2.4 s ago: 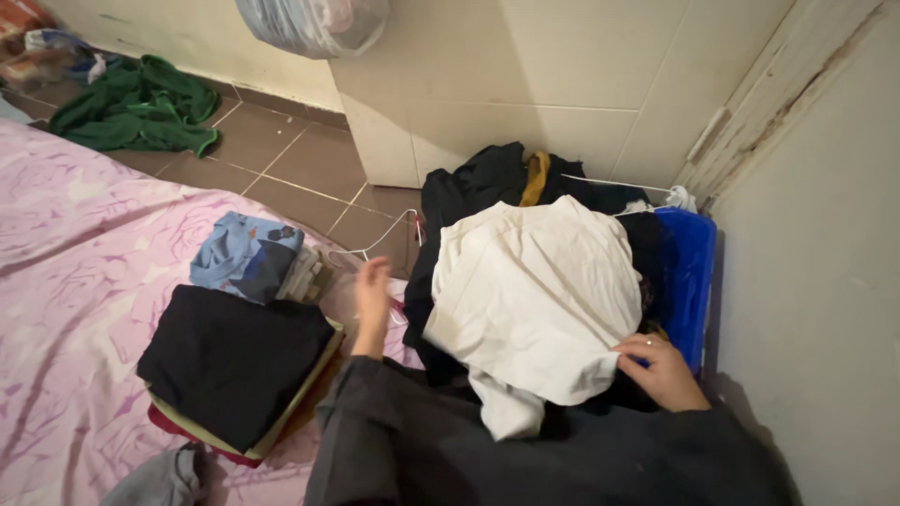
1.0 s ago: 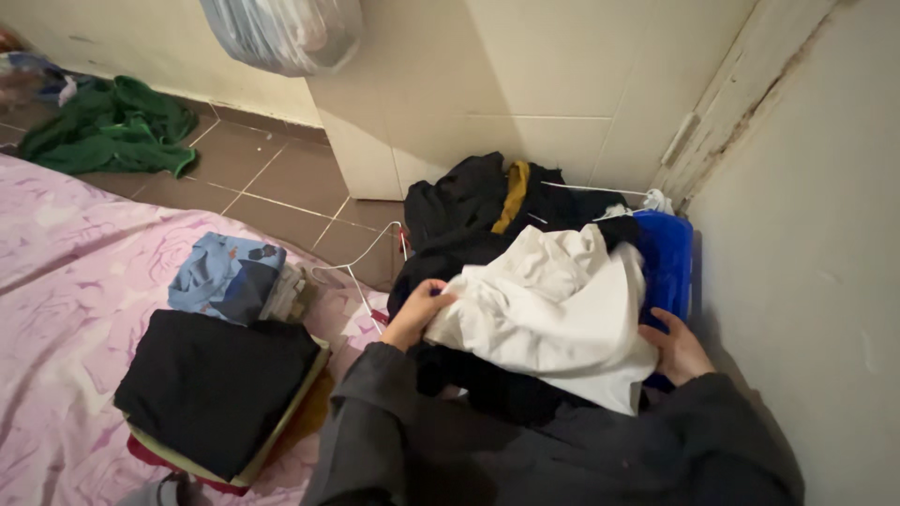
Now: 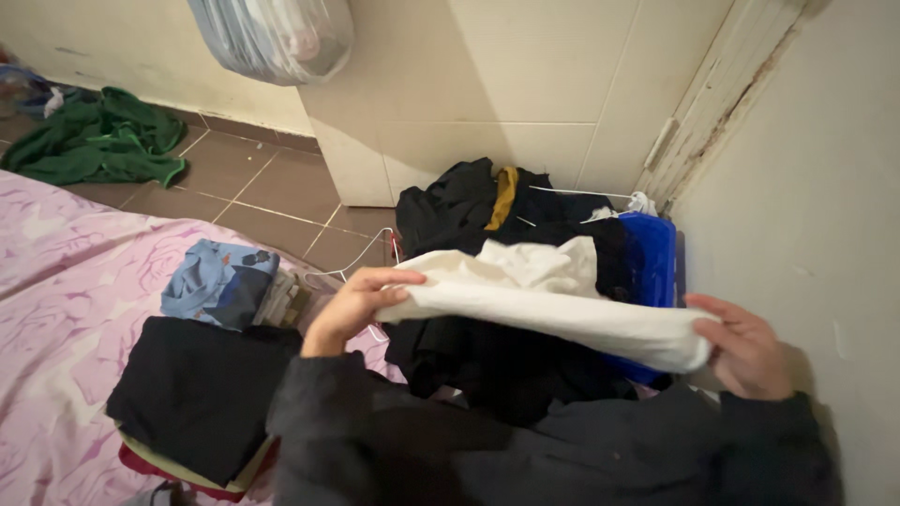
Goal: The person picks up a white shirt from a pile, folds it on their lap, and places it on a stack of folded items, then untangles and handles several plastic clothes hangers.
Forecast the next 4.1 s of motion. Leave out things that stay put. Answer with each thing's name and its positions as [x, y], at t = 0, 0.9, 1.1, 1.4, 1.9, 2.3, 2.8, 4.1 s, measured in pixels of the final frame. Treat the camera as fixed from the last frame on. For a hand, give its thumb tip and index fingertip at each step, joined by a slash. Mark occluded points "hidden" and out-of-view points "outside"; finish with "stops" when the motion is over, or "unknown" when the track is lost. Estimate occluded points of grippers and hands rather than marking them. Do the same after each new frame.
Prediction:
white shirt: [534, 298] [507, 289] [497, 292] [498, 286] [532, 330] [523, 160] [489, 289] [490, 285]
left hand: [405, 292]/[420, 275] [402, 307]/[420, 288] [404, 332]/[412, 312] [376, 314]/[384, 305] [391, 253]/[389, 248] [380, 206]/[378, 205] [381, 333]/[379, 323] [439, 283]/[430, 275]
right hand: [704, 319]/[690, 298] [618, 328]/[610, 316] [593, 356]/[585, 331] [611, 336]/[608, 326] [681, 287]/[676, 276] [666, 245]/[672, 237] [585, 363]/[575, 356] [523, 220]/[525, 218]

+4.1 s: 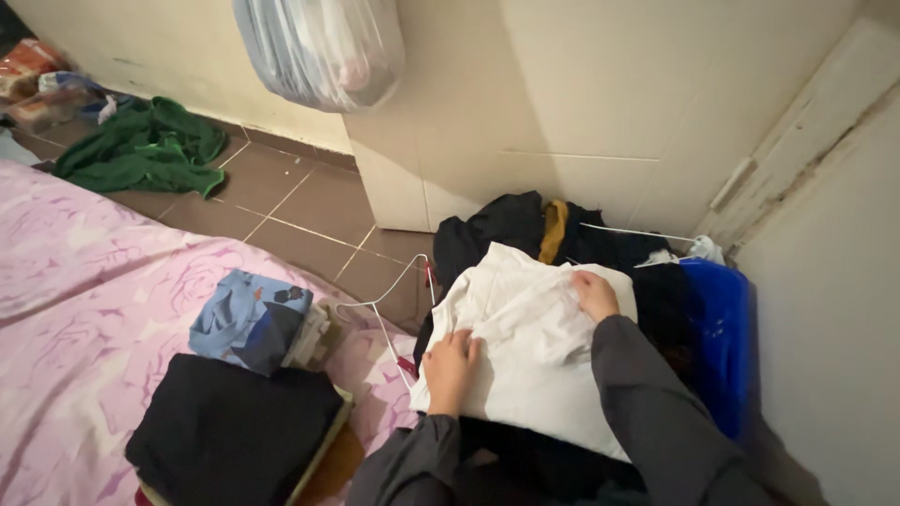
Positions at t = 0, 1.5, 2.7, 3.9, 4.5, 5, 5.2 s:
white shirt: [532, 344] [541, 353] [546, 362] [544, 393] [532, 399] [540, 400] [540, 401]
left hand: [477, 341]/[468, 330] [455, 385]/[458, 366] [471, 276]/[454, 286] [525, 365]/[500, 353] [452, 386]/[441, 401] [480, 402]/[458, 429] [483, 412]/[463, 433]
right hand: [570, 272]/[571, 269] [622, 457]/[612, 437] [646, 325]/[643, 317] [638, 441]/[627, 418] [641, 408]/[641, 393] [656, 396]/[633, 394] [668, 393]/[645, 387]

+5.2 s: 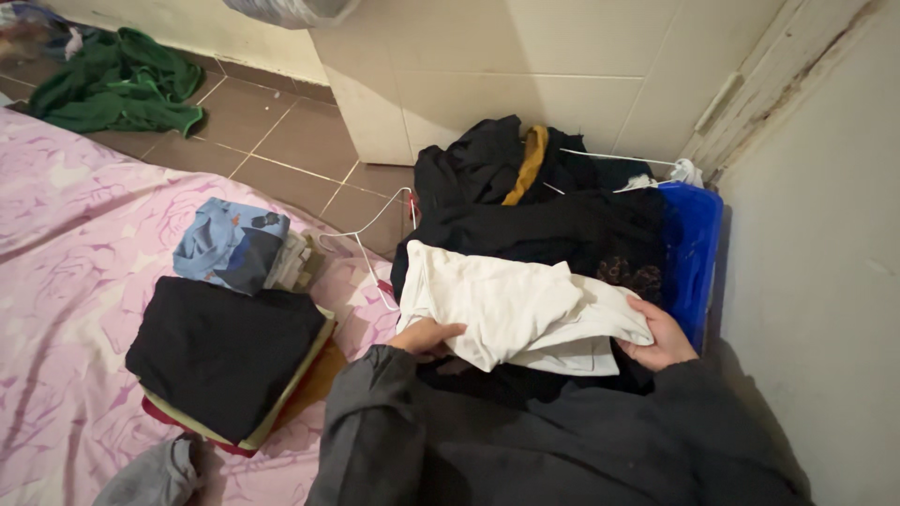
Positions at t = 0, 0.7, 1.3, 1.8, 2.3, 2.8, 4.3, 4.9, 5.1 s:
left hand: [459, 324]/[443, 345] [452, 328]/[440, 344] [442, 284]/[453, 289] [446, 266]/[450, 257] [418, 256]/[407, 237] [426, 287]/[432, 260] [445, 330]/[466, 307] [432, 245]/[420, 230] [431, 232]/[424, 235]
right hand: [633, 299]/[613, 295] [615, 313]/[599, 312] [620, 301]/[602, 306] [620, 293]/[603, 290] [604, 284]/[610, 277] [570, 390]/[564, 383] [542, 352]/[530, 336] [618, 284]/[628, 276] [611, 277]/[606, 283]

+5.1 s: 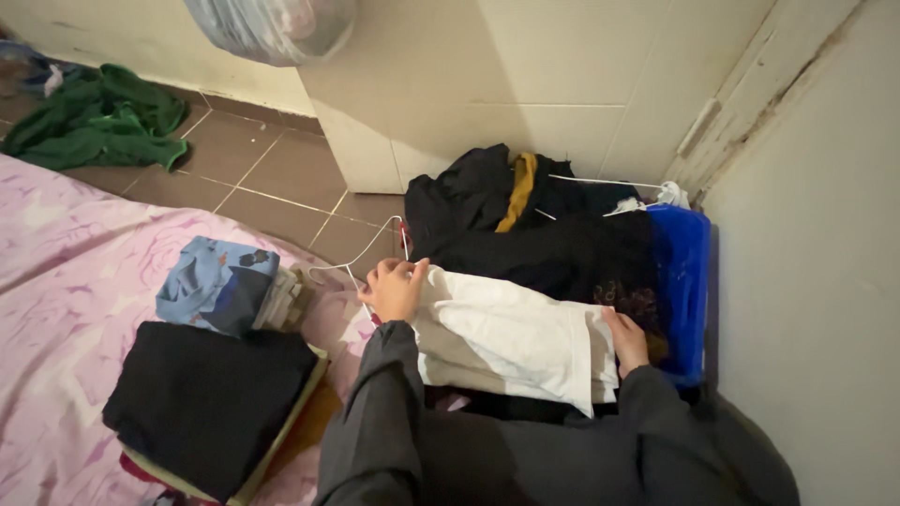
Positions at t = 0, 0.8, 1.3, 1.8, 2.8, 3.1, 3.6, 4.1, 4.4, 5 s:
white shirt: [512, 337] [491, 328] [505, 336] [485, 332] [514, 302] [496, 305] [492, 316] [524, 357] [546, 372] [530, 317]
left hand: [421, 266]/[414, 269] [572, 346]/[569, 319] [495, 296]/[490, 292] [572, 354]/[560, 315] [476, 321]/[456, 268] [484, 339]/[494, 327] [492, 351]/[501, 341] [489, 365]/[510, 358] [485, 327]/[502, 317] [499, 322]/[490, 331]
right hand: [606, 304]/[600, 309] [607, 314]/[613, 312] [577, 337]/[584, 340] [593, 328]/[590, 327] [581, 415]/[530, 402] [561, 390]/[537, 358] [571, 350]/[572, 336] [558, 346]/[537, 355] [585, 315]/[558, 315] [571, 320]/[557, 317]

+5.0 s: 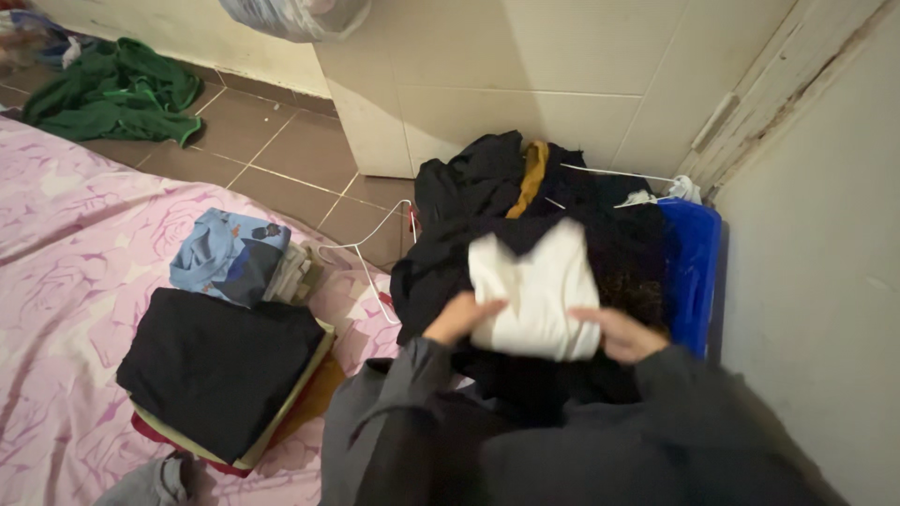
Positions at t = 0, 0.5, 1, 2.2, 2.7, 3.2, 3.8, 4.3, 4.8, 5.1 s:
white shirt: [534, 298] [530, 329] [510, 302] [227, 347] [215, 333] stops
left hand: [504, 299]/[494, 308] [483, 329]/[460, 336] [480, 332]/[458, 304] [271, 347]/[224, 337] [333, 325]/[291, 297] [520, 347]/[517, 308] [443, 270]/[435, 260] [466, 286]/[452, 273] [501, 291]/[490, 268] [505, 298]/[496, 274]
right hand: [574, 301]/[560, 299] [568, 335]/[569, 333] [557, 317]/[537, 313] [284, 373]/[277, 343] [492, 349]/[492, 298] [620, 338]/[629, 297] [606, 305]/[624, 270] [610, 311]/[625, 274] [606, 244]/[610, 233] [580, 213]/[591, 195]

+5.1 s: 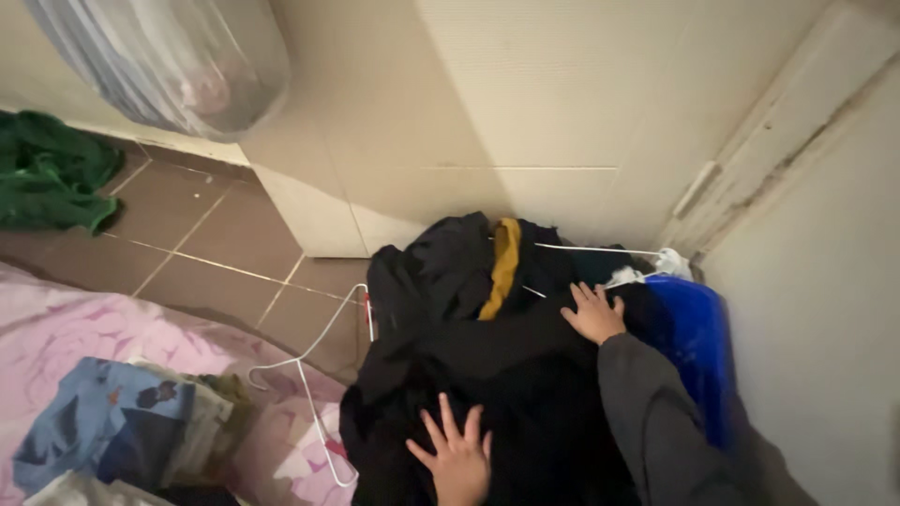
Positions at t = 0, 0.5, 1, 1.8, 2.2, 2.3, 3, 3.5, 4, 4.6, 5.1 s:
white clothes hanger: [598, 253] [594, 280] [612, 319] [631, 388] [642, 366] [646, 367] [631, 370] [523, 378] [490, 420] [471, 422] [468, 423]
small white cloth: [672, 263] [696, 287] [713, 291] [732, 489] outside outside [703, 505] outside outside outside outside
black garment: [485, 387] [485, 387] [487, 416] [477, 435] [470, 442] [464, 455] [488, 434] [470, 452] stops
left hand: [486, 434]/[472, 403] [485, 432]/[471, 403] [484, 443]/[464, 437] [580, 452]/[575, 397] [571, 505]/[579, 488] [576, 464]/[576, 443] [476, 350]/[470, 341] [594, 431]/[572, 390] [491, 467]/[463, 442] outside outside/[542, 502]
right hand: [563, 307]/[573, 283] [567, 320]/[573, 317] [548, 369]/[552, 363] [653, 469]/[638, 455] [657, 456]/[646, 438] [671, 468]/[661, 448] [695, 466]/[680, 443] outside/[606, 486] outside outside outside

